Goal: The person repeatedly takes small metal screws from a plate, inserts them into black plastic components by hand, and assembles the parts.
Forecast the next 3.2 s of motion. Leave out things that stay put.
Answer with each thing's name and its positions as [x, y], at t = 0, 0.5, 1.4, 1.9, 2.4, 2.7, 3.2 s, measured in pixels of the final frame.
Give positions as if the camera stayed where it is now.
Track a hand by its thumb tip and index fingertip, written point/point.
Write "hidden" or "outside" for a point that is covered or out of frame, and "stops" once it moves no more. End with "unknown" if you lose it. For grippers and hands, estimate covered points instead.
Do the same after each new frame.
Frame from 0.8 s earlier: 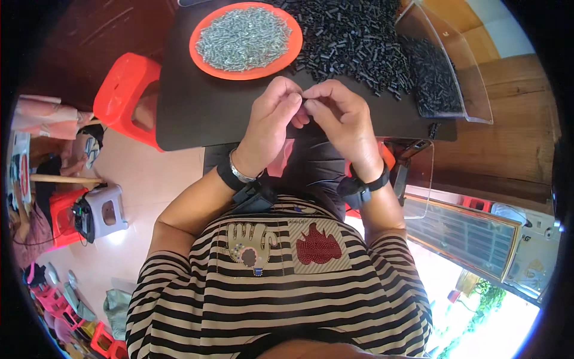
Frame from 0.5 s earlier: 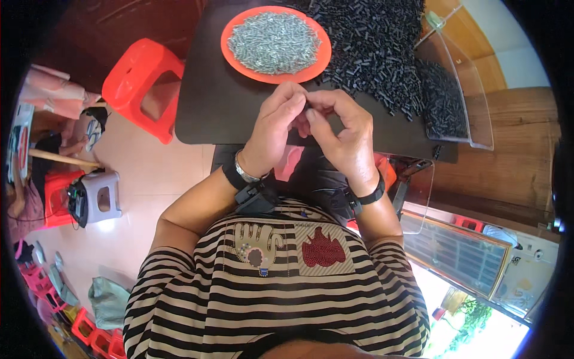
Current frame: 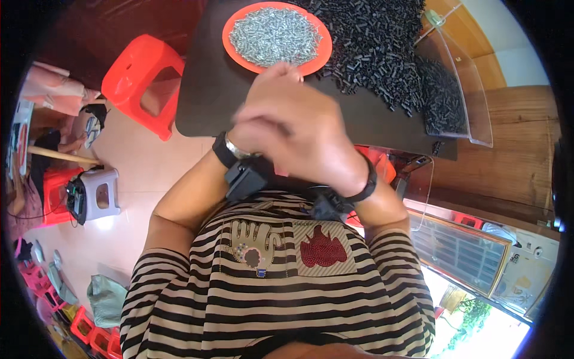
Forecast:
small black plastic component: [337, 81] [363, 67] [406, 106] [408, 113] [405, 108] [406, 111] hidden
left hand: [297, 72]/[301, 81] [365, 60]/[358, 74] [408, 99]/[403, 109] [413, 105]/[404, 116] [407, 101]/[401, 113] [405, 101]/[399, 113] [307, 81]/[307, 93]
right hand: [248, 131]/[250, 123] [159, 267]/[160, 230] [162, 326]/[159, 298] [176, 321]/[169, 294] [177, 307]/[173, 284] [177, 307]/[175, 284] [302, 273]/[287, 260]

